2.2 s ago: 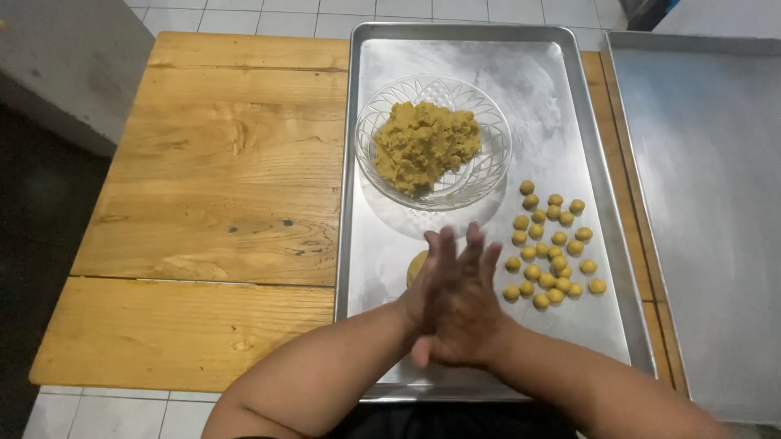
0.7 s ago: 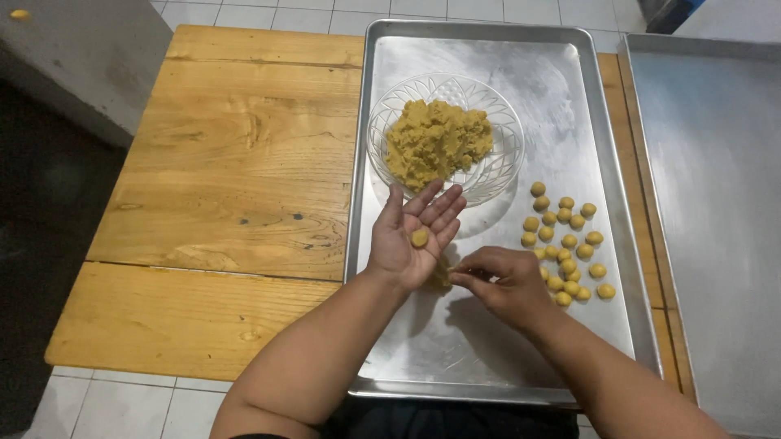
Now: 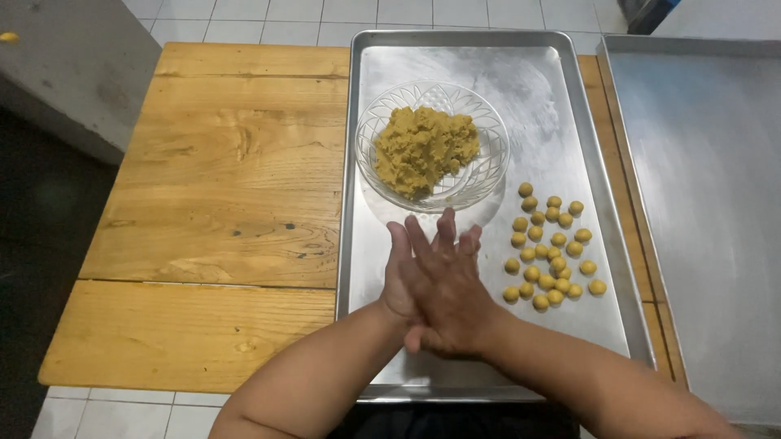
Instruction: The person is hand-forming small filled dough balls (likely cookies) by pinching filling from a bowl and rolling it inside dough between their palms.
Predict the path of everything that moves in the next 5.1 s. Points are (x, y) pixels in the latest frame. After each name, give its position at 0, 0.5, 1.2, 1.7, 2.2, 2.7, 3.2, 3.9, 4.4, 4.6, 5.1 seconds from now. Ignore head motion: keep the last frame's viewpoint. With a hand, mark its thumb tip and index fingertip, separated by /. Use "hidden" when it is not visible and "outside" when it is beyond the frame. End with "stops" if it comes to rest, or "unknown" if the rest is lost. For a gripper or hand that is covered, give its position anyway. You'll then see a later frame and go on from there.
small yellow dough ball: hidden hidden hidden hidden hidden (452, 292) (489, 246) (537, 188) stops
small yellow dough ball: hidden hidden hidden hidden hidden hidden hidden hidden hidden (459, 272) (435, 269)
left hand: (398, 217)/(474, 212) (397, 226)/(473, 219) (407, 346)/(439, 222) (392, 358)/(400, 267) (387, 264)/(459, 187) (404, 217)/(488, 220) (397, 208)/(464, 213) (405, 203)/(425, 194) (416, 206)/(432, 198) (426, 209)/(440, 199) (425, 208)/(480, 220)
right hand: (403, 349)/(392, 247) (419, 360)/(418, 258) (420, 325)/(451, 213) (419, 329)/(445, 226) (403, 382)/(398, 282) (429, 302)/(458, 221) (464, 279)/(455, 268) (435, 294)/(424, 262) (440, 278)/(442, 276) (458, 289)/(456, 274) (478, 300)/(434, 290)

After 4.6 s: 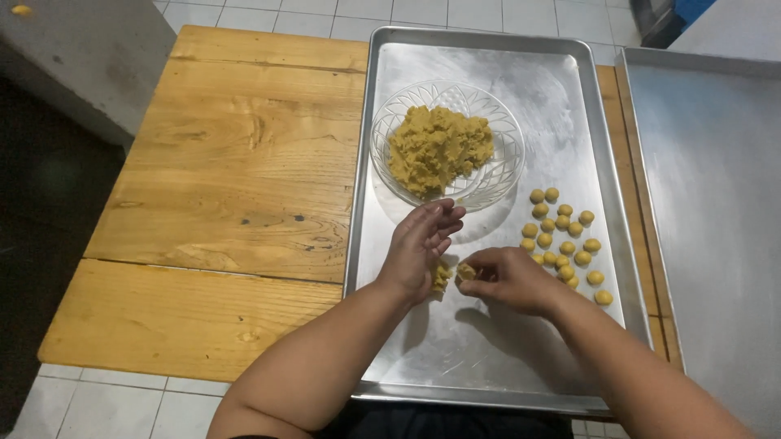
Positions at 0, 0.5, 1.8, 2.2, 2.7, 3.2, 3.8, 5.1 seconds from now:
small yellow dough ball: (465, 273) (443, 269) hidden hidden hidden hidden hidden (495, 278)
left hand: (438, 208)/(451, 199) (438, 207)/(490, 223) (413, 218)/(514, 231) (415, 230)/(488, 220) (418, 215)/(502, 218) (416, 258)/(481, 222) (426, 209)/(507, 225) (440, 215)/(471, 215)
right hand: (463, 290)/(462, 275) (485, 302)/(443, 289) (442, 319)/(470, 221) (443, 330)/(468, 225) (459, 296)/(498, 198) (453, 290)/(492, 195) (411, 366)/(420, 263) (494, 281)/(488, 266)

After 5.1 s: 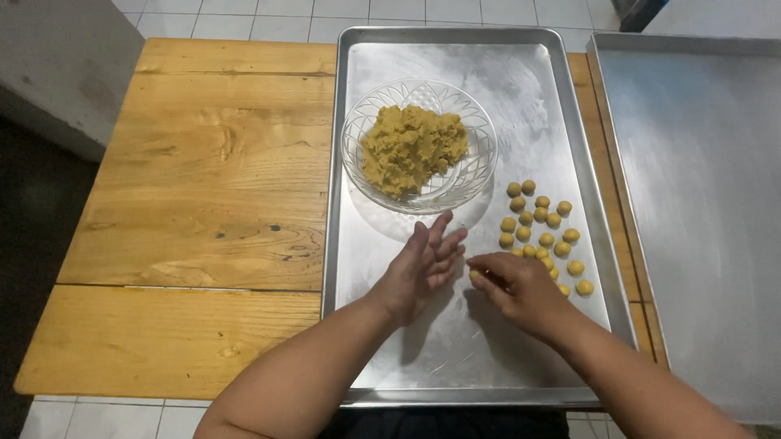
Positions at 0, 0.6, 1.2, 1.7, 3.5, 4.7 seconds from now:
left hand: (411, 217)/(448, 214) (383, 204)/(400, 193) (394, 206)/(406, 197) (407, 212)/(437, 208) (384, 214)/(478, 215) (373, 340)/(400, 254)
right hand: (474, 279)/(467, 264) (451, 277)/(440, 249) (424, 276)/(423, 274) (466, 304)/(438, 270) (412, 304)/(449, 218) (415, 326)/(436, 229)

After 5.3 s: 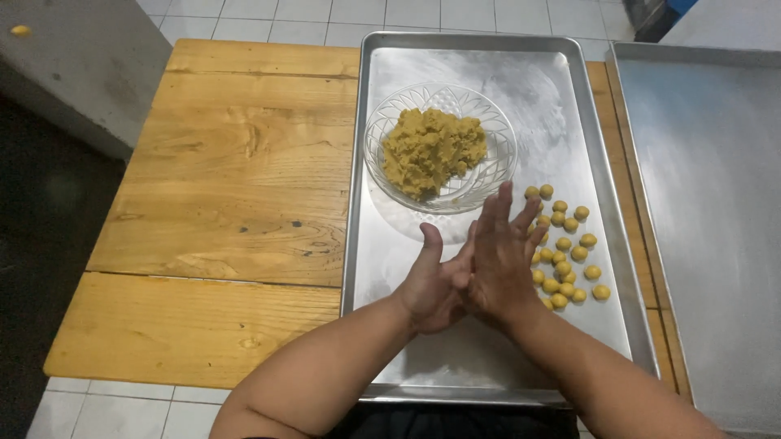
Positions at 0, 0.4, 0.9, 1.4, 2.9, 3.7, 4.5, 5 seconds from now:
left hand: (411, 222)/(495, 225) (410, 217)/(497, 221) (402, 211)/(480, 225) (406, 202)/(461, 213) (430, 214)/(478, 226) (427, 208)/(453, 211) (393, 210)/(468, 207) (408, 212)/(481, 201)
right hand: (441, 293)/(479, 203) (434, 286)/(470, 205) (436, 286)/(442, 229) (486, 288)/(474, 277) (448, 281)/(442, 268) (433, 264)/(429, 262) (448, 279)/(448, 229) (423, 313)/(458, 207)

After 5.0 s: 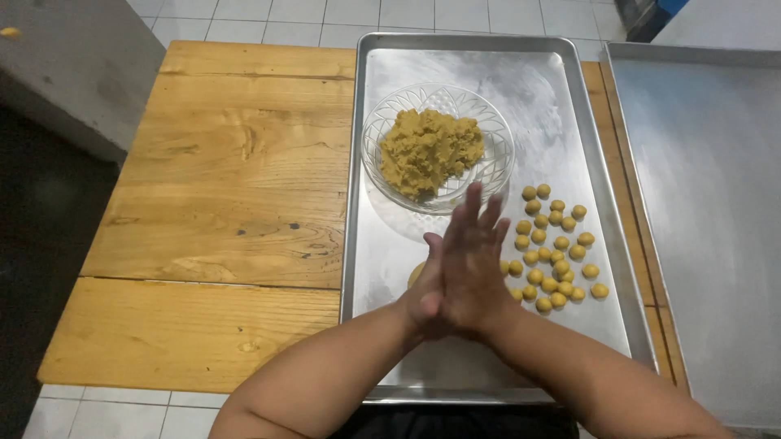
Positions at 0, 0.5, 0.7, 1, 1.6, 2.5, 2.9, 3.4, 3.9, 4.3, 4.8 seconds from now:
small yellow dough ball: hidden hidden hidden hidden hidden hidden (457, 283) (454, 282) (429, 261) (412, 246) hidden
left hand: (409, 215)/(482, 203) (408, 233)/(495, 228) (402, 222)/(485, 213) (411, 301)/(471, 203) (400, 229)/(481, 217) (410, 225)/(476, 220) (394, 218)/(472, 222) (396, 214)/(470, 212) (445, 221)/(468, 222) (385, 194)/(433, 188) (406, 266)/(460, 231)
right hand: (425, 317)/(460, 210) (404, 364)/(425, 251) (435, 312)/(468, 211) (415, 358)/(432, 249) (447, 301)/(488, 199) (443, 291)/(478, 194) (492, 236)/(470, 212) (459, 285)/(452, 271) (456, 268)/(451, 262) (433, 283)/(433, 275) (427, 292)/(439, 219)

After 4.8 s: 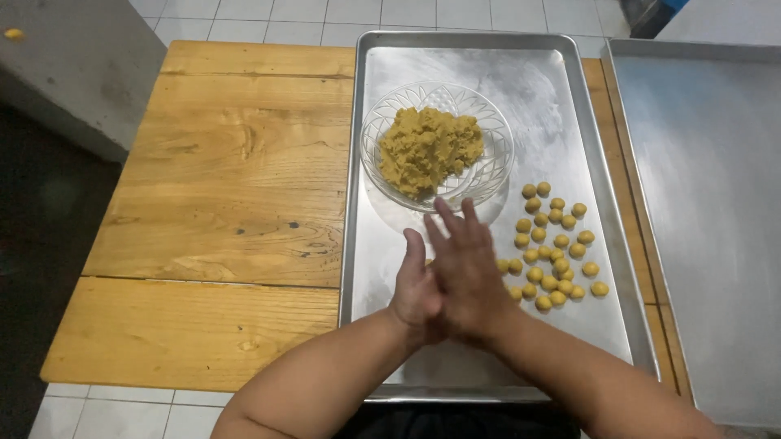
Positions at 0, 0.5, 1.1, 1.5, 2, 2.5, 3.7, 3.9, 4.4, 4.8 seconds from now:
small yellow dough ball: hidden hidden hidden (458, 293) hidden hidden hidden hidden (518, 315) (518, 315)
left hand: (404, 264)/(458, 229) (420, 225)/(495, 224) (400, 221)/(497, 218) (404, 214)/(494, 225) (392, 205)/(464, 210) (394, 197)/(426, 190) (423, 208)/(463, 215) (426, 210)/(474, 219) (396, 213)/(472, 223) (377, 254)/(454, 211)
right hand: (424, 290)/(437, 218) (411, 367)/(426, 254) (435, 305)/(470, 212) (445, 324)/(456, 225) (483, 298)/(473, 293) (449, 289)/(432, 269) (462, 286)/(441, 254) (469, 302)/(436, 286) (412, 314)/(427, 234) (413, 367)/(414, 265)

